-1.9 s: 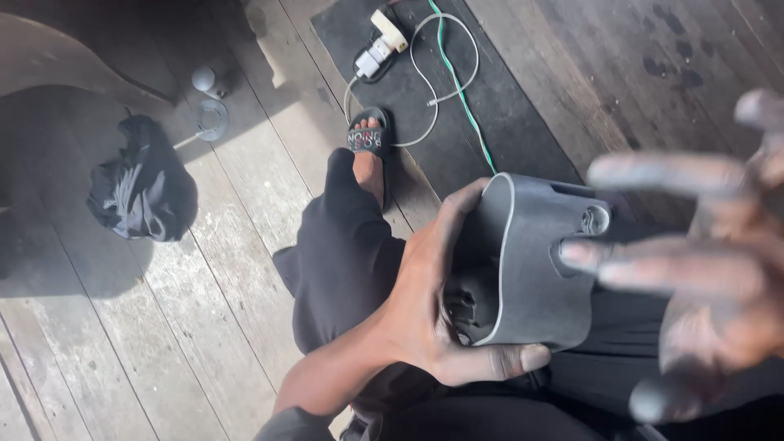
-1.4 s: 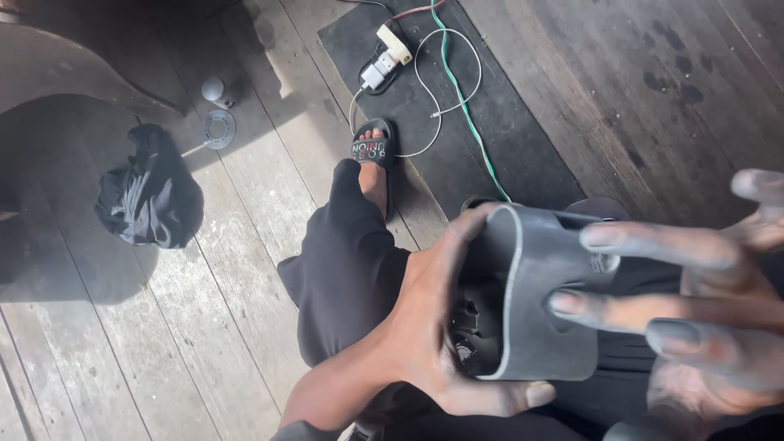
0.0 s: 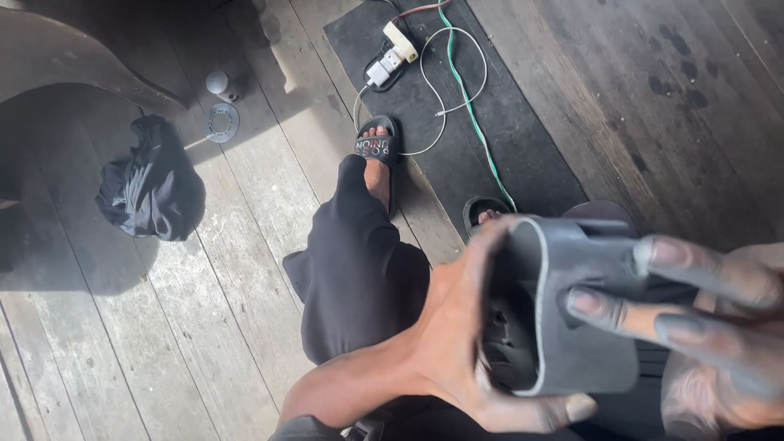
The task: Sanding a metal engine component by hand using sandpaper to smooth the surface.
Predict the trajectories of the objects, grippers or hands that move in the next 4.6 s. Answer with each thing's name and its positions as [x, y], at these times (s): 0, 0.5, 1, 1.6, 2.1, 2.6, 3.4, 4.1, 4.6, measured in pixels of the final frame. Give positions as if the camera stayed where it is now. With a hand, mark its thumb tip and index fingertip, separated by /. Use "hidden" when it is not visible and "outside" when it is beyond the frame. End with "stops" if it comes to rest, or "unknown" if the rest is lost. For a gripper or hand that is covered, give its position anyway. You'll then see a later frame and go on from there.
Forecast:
gray metal engine housing: [568, 307] [549, 289] [543, 290] [547, 329] [526, 302] [519, 279] [519, 347] [548, 290] [547, 281]
small folded sandpaper piece: [575, 306] [583, 262] [587, 260] [580, 312] [561, 282] [539, 258] [526, 314] [580, 249] [568, 281]
left hand: [568, 397]/[540, 224] [554, 379]/[535, 205] [537, 379]/[506, 207] [507, 387]/[586, 240] [503, 268]/[532, 212] [498, 226]/[504, 195] [543, 247]/[554, 267] [504, 225]/[526, 191] [512, 239]/[519, 202]
right hand: outside/[647, 321] [615, 419]/[666, 269] [669, 439]/[663, 245] [614, 385]/[655, 300] [571, 335]/[587, 310] [602, 422]/[571, 305] [556, 358]/[527, 328] [588, 326]/[595, 273] [583, 319]/[551, 319]

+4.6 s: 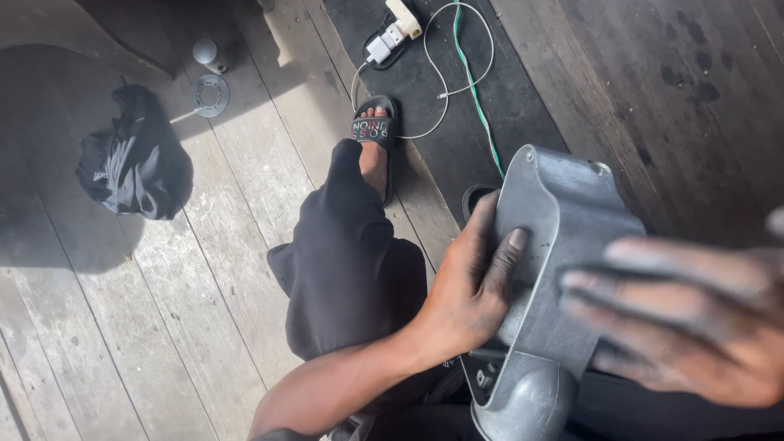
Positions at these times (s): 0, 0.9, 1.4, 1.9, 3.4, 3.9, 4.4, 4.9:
gray metal engine housing: [555, 284] [551, 289] [549, 297] [538, 289] [535, 290] [533, 282] [531, 300] [540, 307]
small folded sandpaper piece: [576, 284] [520, 330] [508, 341] [522, 309] [555, 239] [554, 299] [552, 346] [579, 293]
left hand: [520, 238]/[528, 199] [520, 251]/[526, 223] [517, 248]/[519, 209] [515, 244]/[522, 212] [507, 241]/[508, 207] [507, 235]/[511, 202] [510, 244]/[517, 212] [530, 272]/[541, 235]
right hand: [589, 323]/[557, 323] [576, 287]/[555, 258] [579, 387]/[519, 339] [567, 390]/[534, 305] [596, 413]/[531, 298] [575, 368]/[535, 378] [594, 366]/[565, 332] [617, 366]/[577, 350]

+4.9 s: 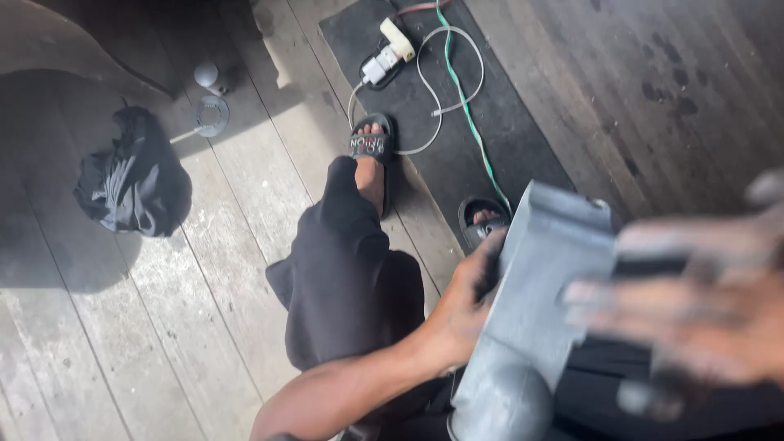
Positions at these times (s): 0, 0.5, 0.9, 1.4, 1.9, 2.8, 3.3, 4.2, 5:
gray metal engine housing: [535, 309] [538, 307] [539, 302] [541, 302] [542, 311] [547, 315] [545, 305] [529, 293] [515, 278]
small folded sandpaper piece: [572, 294] [591, 237] [566, 276] [554, 273] [517, 373] [548, 331] [551, 317] [546, 344] [565, 352]
left hand: [525, 275]/[534, 239] [526, 278]/[531, 231] [514, 258]/[515, 228] [514, 264]/[516, 235] [506, 258]/[503, 230] [518, 264]/[505, 221] [520, 265]/[514, 228] [503, 247]/[507, 213] [470, 233]/[459, 190]
right hand: [612, 364]/[572, 349] [646, 347]/[589, 293] [615, 381]/[557, 323] [628, 389]/[563, 308] [535, 322]/[520, 344] [582, 406]/[532, 357] [600, 408]/[552, 326] [604, 362]/[607, 372] [594, 361]/[597, 369]

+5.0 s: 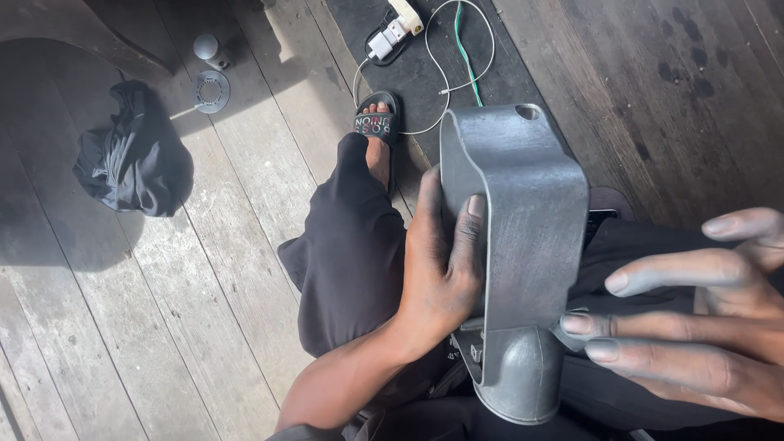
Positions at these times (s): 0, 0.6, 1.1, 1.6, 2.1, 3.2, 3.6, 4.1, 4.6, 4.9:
gray metal engine housing: [522, 255] [507, 236] [511, 229] [511, 225] [503, 217] [509, 211] [502, 213] [505, 213] [501, 208] [512, 205]
small folded sandpaper piece: [571, 330] [582, 318] [596, 346] [586, 358] [569, 298] [558, 325] [564, 295] [567, 305] [548, 311] [543, 329]
left hand: [476, 208]/[466, 162] [451, 202]/[438, 158] [448, 204]/[432, 159] [447, 203]/[430, 159] [444, 201]/[425, 153] [446, 202]/[418, 153] [442, 201]/[417, 152] [444, 201]/[421, 152] [439, 203]/[409, 155] [444, 205]/[410, 156]
right hand: [599, 339]/[605, 347] [600, 348]/[602, 329] [601, 355]/[603, 349] [594, 378]/[587, 349] [596, 343]/[574, 312] [598, 350]/[567, 320] [589, 324]/[573, 301] [606, 352]/[565, 317] [581, 341]/[556, 317] [570, 351]/[553, 325]

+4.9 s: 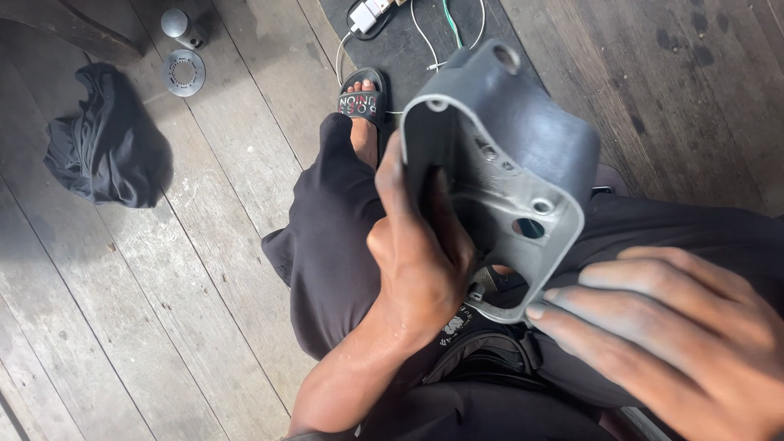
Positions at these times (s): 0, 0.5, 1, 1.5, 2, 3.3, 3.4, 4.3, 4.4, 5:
gray metal engine housing: [501, 184] [551, 240] [530, 215] [528, 203] [525, 201] [538, 234] [542, 243] [541, 260] [550, 268] [558, 270]
small folded sandpaper piece: [535, 312] [597, 276] [567, 288] [543, 273] [548, 274] [565, 273] [549, 285] [544, 284] [516, 279] [561, 285]
left hand: [430, 186]/[391, 134] [502, 192]/[497, 146] [471, 176]/[454, 125] [473, 168]/[456, 117] [469, 169]/[449, 114] [497, 185]/[493, 142] [506, 195]/[508, 154] [518, 214]/[522, 186] [528, 223]/[528, 191] [538, 224]/[543, 189]
right hand: [563, 333]/[545, 308] [595, 280]/[622, 262] [589, 315]/[583, 293] [565, 294]/[563, 272] [571, 294]/[571, 269] [586, 297]/[585, 283] [589, 312]/[563, 293] [575, 313]/[544, 303] [550, 307]/[525, 303] [603, 314]/[556, 305]

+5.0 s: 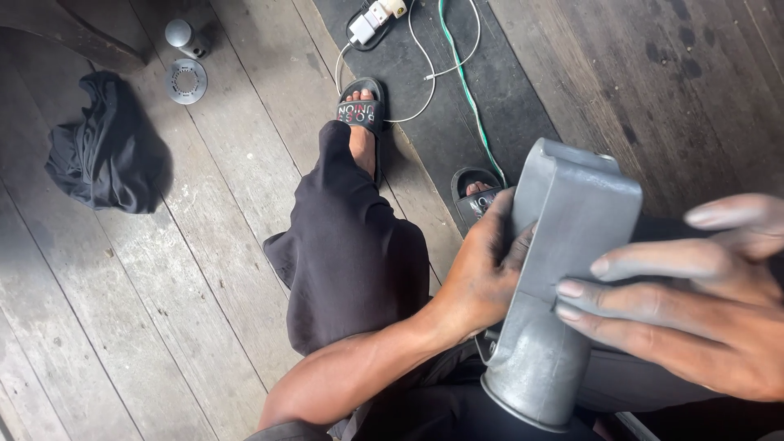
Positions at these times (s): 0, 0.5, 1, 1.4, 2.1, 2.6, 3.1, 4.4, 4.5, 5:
gray metal engine housing: [560, 279] [562, 282] [565, 290] [560, 291] [562, 293] [555, 296] [551, 292] [542, 290] stops
small folded sandpaper piece: [564, 294] [563, 292] [573, 304] [577, 297] [523, 271] [537, 256] [583, 268] [568, 217] [578, 256] [577, 248]
left hand: [541, 234]/[545, 200] [542, 241]/[550, 199] [546, 242]/[551, 197] [544, 244]/[547, 200] [542, 247]/[545, 203] [533, 269]/[540, 206] [534, 257]/[538, 206] [522, 249]/[516, 199] [523, 249]/[521, 204] [529, 262]/[520, 199]
right hand: [604, 323]/[559, 314] [617, 327]/[564, 317] [630, 347]/[563, 333] [606, 328]/[561, 320] [595, 313]/[553, 306] [566, 310]/[546, 281] [607, 334]/[574, 293] [578, 316]/[584, 244] [575, 317]/[579, 256] [562, 319]/[572, 267]

